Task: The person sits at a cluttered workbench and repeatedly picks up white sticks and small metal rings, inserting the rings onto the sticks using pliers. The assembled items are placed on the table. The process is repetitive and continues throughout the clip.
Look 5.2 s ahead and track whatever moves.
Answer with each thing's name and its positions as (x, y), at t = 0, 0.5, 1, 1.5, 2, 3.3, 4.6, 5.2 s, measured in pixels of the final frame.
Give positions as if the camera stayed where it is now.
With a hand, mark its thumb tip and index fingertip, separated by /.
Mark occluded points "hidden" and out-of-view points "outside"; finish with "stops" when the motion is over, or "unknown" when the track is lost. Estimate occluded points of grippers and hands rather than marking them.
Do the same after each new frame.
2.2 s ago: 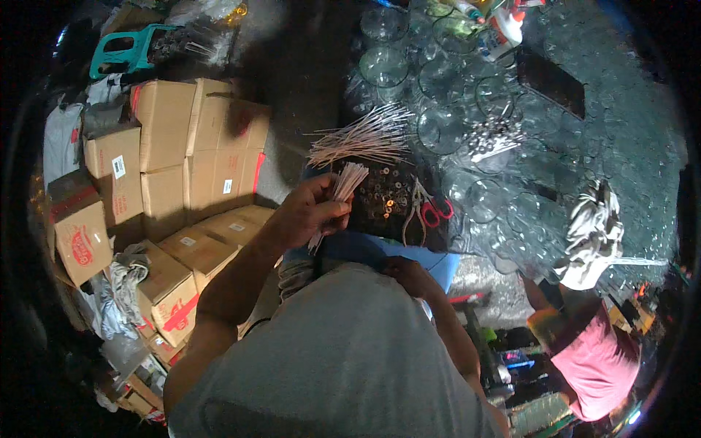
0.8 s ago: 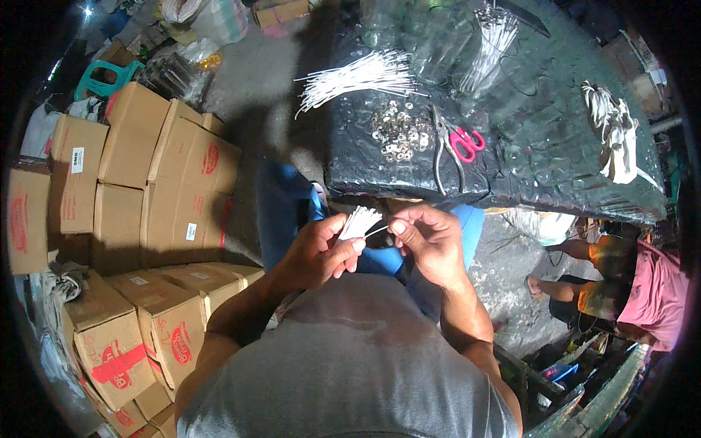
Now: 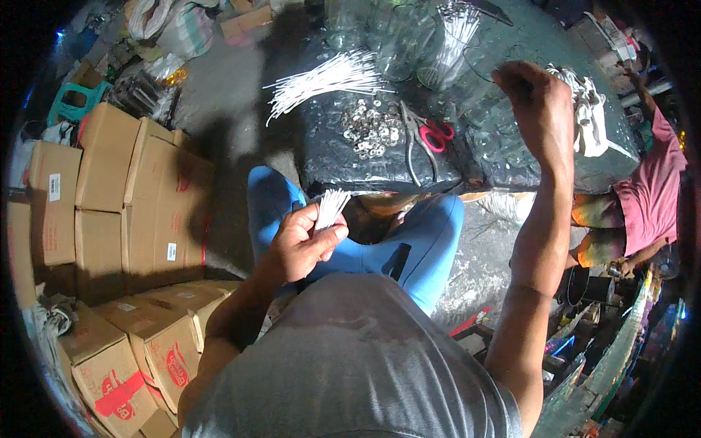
bundle of white wicks: (330, 211) (329, 222) (322, 212) (340, 223) (322, 192) (347, 185) (328, 184) (332, 179)
metal needle-nose pliers: (414, 139) (414, 139) (414, 139) (414, 139) (414, 139) (414, 139) (433, 125) (483, 176)
thin black string: (471, 62) (484, 78) (483, 75) (483, 71) (482, 66) stops
single white wick: hidden hidden hidden hidden (357, 194) (323, 263) (332, 242) (334, 237)
left hand: (345, 231)/(343, 229) (343, 241)/(343, 239) (346, 233)/(342, 230) (353, 227)/(348, 222) (339, 209)/(339, 209) (359, 205)/(367, 208) (349, 202)/(355, 185) (353, 198)/(357, 180)
right hand: (503, 75)/(506, 71) (503, 79)/(505, 77) (522, 108)/(520, 101) (364, 219)/(365, 213) (388, 166)/(382, 150) (378, 195)/(376, 188) (438, 156)/(444, 151) (500, 218)/(469, 197)

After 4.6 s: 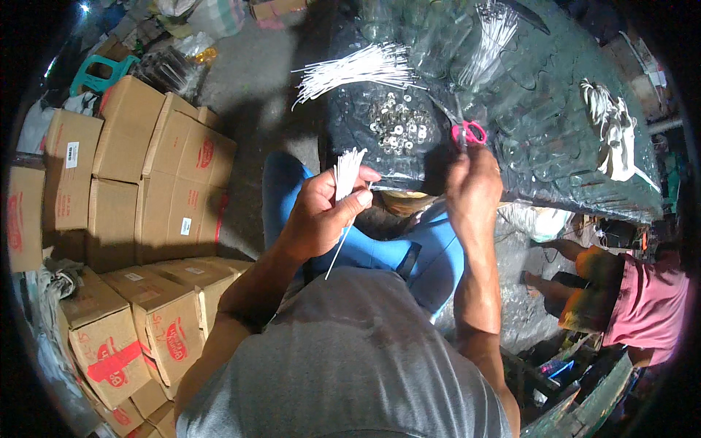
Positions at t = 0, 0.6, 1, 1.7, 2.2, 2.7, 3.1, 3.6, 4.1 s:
bundle of white wicks: (347, 175) (351, 171) (349, 168) (363, 190) (383, 219) (378, 41) (330, 110) (368, 180) (371, 194)
metal needle-nose pliers: (460, 126) (507, 184) (450, 218) (403, 216) (417, 229) (419, 154) (391, 145) (457, 162) (425, 183)
left hand: (366, 196)/(374, 180) (371, 192)/(378, 174) (367, 194)/(376, 178) (370, 204)/(377, 194) (383, 225)/(396, 197) (372, 59)/(370, 41) (333, 128)/(333, 130) (376, 196)/(379, 194) (377, 209)/(377, 207)
right hand: (463, 158)/(469, 154) (519, 230)/(490, 204) (437, 258)/(423, 246) (406, 232)/(414, 224) (397, 239)/(408, 222) (432, 178)/(435, 161) (410, 166)/(416, 151) (423, 179)/(420, 178) (401, 197)/(400, 196)

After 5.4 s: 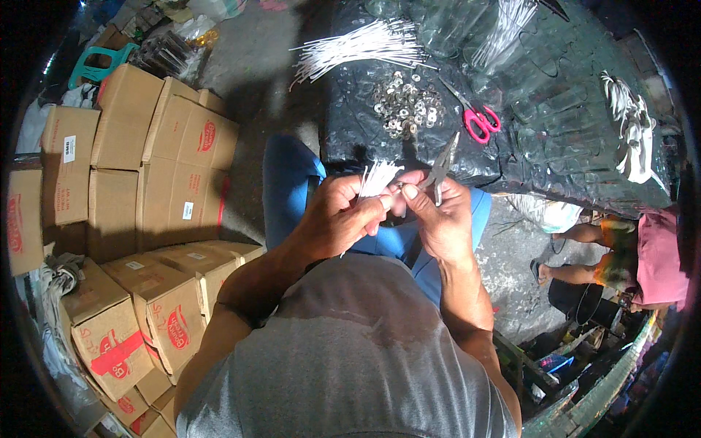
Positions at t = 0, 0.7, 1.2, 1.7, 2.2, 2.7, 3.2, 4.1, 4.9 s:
bundle of white wicks: (375, 182) (369, 177) (349, 170) (354, 173) (357, 179) (296, 81) (323, 25) (274, 5) (365, 177)
metal needle-nose pliers: (440, 170) (439, 176) (412, 206) (403, 194) (404, 201) (502, 164) (426, 118) (480, 101) (421, 167)
left hand: (388, 198)/(392, 209) (381, 198)/(391, 201) (370, 183)/(376, 182) (371, 188)/(371, 187) (373, 192)/(375, 196) (306, 88)/(298, 82) (320, 33)/(312, 31) (299, 23)/(304, 11) (386, 189)/(386, 189)
right hand: (405, 188)/(398, 184) (401, 192)/(397, 182) (410, 216)/(430, 217) (406, 213)/(427, 213) (396, 215)/(424, 216) (479, 167)/(488, 159) (440, 143)/(443, 128) (451, 116)/(453, 114) (400, 185)/(401, 181)

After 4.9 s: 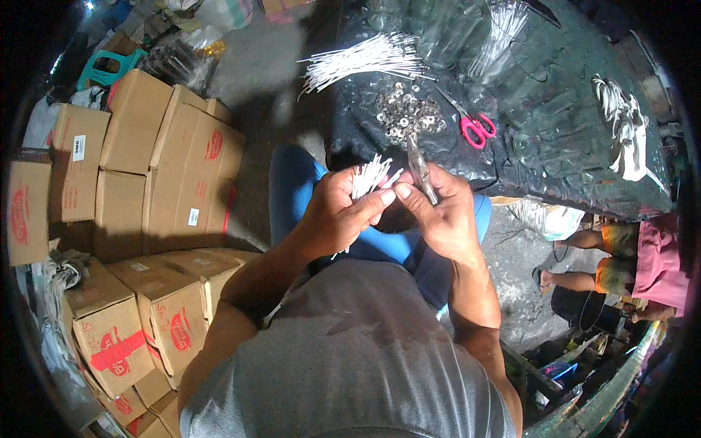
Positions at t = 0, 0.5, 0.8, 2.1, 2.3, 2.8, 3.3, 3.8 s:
bundle of white wicks: (368, 181) (373, 183) (370, 184) (353, 180) (344, 177) (341, 177) (341, 181) (335, 197)
metal needle-nose pliers: (421, 171) (445, 162) (442, 162) (412, 180) (428, 175) (401, 193) (404, 195) (437, 179)
single white wick: (392, 180) (396, 185) (394, 185) (375, 171) (366, 165) (364, 167) (367, 172) (389, 181)
left hand: (387, 191)/(388, 192) (396, 189)/(396, 192) (392, 191)/(398, 190) (376, 183)/(378, 190) (371, 179)/(372, 182) (370, 181)/(370, 182) (370, 185)/(368, 182) (348, 203)/(351, 196)
right hand: (401, 188)/(401, 184) (409, 186)/(406, 176) (408, 184)/(403, 176) (391, 186)/(391, 169) (407, 189)/(422, 196) (402, 212)/(425, 211) (397, 211)/(423, 207) (421, 192)/(439, 187)

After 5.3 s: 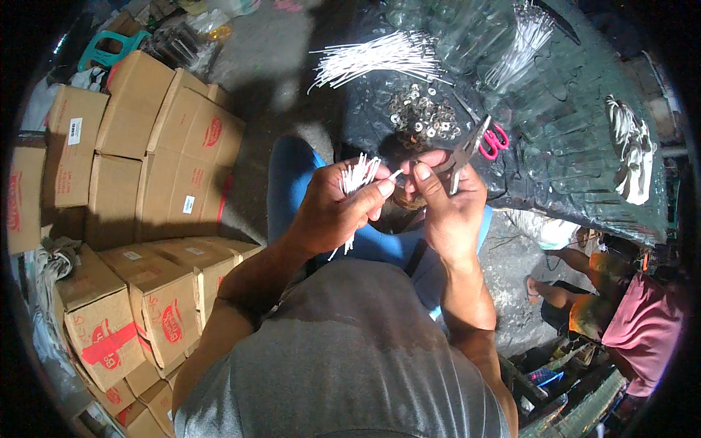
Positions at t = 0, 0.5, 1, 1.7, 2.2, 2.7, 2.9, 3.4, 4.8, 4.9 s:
bundle of white wicks: (357, 178) (362, 180) (364, 181) (357, 179) (341, 175) (343, 180) (346, 178) (350, 194) (365, 179) (363, 181)
metal needle-nose pliers: (462, 155) (446, 164) (444, 166) (428, 175) (403, 191) (403, 192) (402, 191) (422, 202) (453, 134) (447, 139)
single white wick: (394, 175) (388, 179) (392, 178) (388, 177) (377, 169) (383, 179) (385, 183) (390, 193) (354, 83) (354, 83)
left hand: (386, 185)/(388, 181) (387, 184)/(390, 186) (385, 185)/(390, 189) (379, 181)/(378, 185) (368, 175)/(371, 176) (371, 179)/(373, 181) (372, 179)/(375, 182) (368, 199)/(372, 196) (381, 190)/(384, 185) (383, 190)/(384, 187)
right hand: (417, 166)/(416, 163) (406, 173)/(409, 169) (407, 176)/(400, 171) (401, 182)/(413, 167) (400, 213)/(426, 212) (394, 209)/(425, 211) (394, 209)/(424, 211) (406, 214)/(428, 211) (460, 161)/(463, 149) (461, 165)/(461, 153)

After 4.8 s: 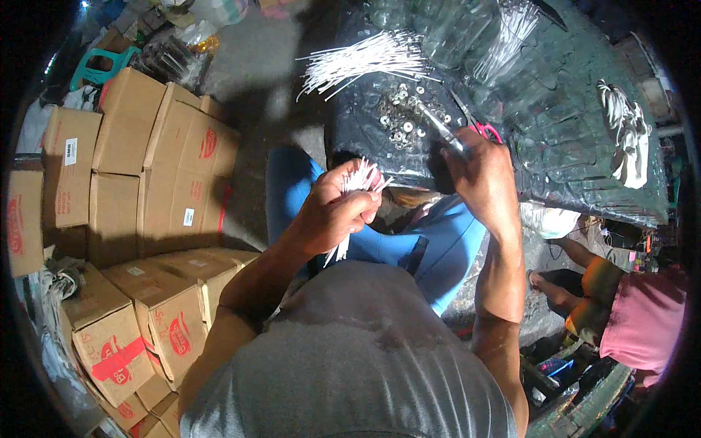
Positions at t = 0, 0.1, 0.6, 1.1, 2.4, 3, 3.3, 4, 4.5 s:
bundle of white wicks: (359, 183) (357, 184) (357, 186) (366, 194) (366, 200) (360, 200) (356, 196) (352, 197) (352, 200)
metal needle-nose pliers: (445, 131) (438, 137) (457, 148) (448, 171) (442, 180) (427, 194) (446, 185) (406, 204) (408, 209)
left hand: (376, 193)/(378, 188) (377, 192)/(379, 189) (380, 192)/(383, 187) (390, 197)/(391, 198) (390, 201)/(388, 200) (383, 200)/(384, 200) stops
right hand: (453, 158)/(456, 146) (454, 162)/(454, 150) (443, 165)/(445, 155) (413, 182)/(411, 181) (407, 190)/(403, 185) (398, 197)/(398, 189) (414, 199)/(415, 178) (404, 227)/(425, 219) (401, 225)/(420, 213)

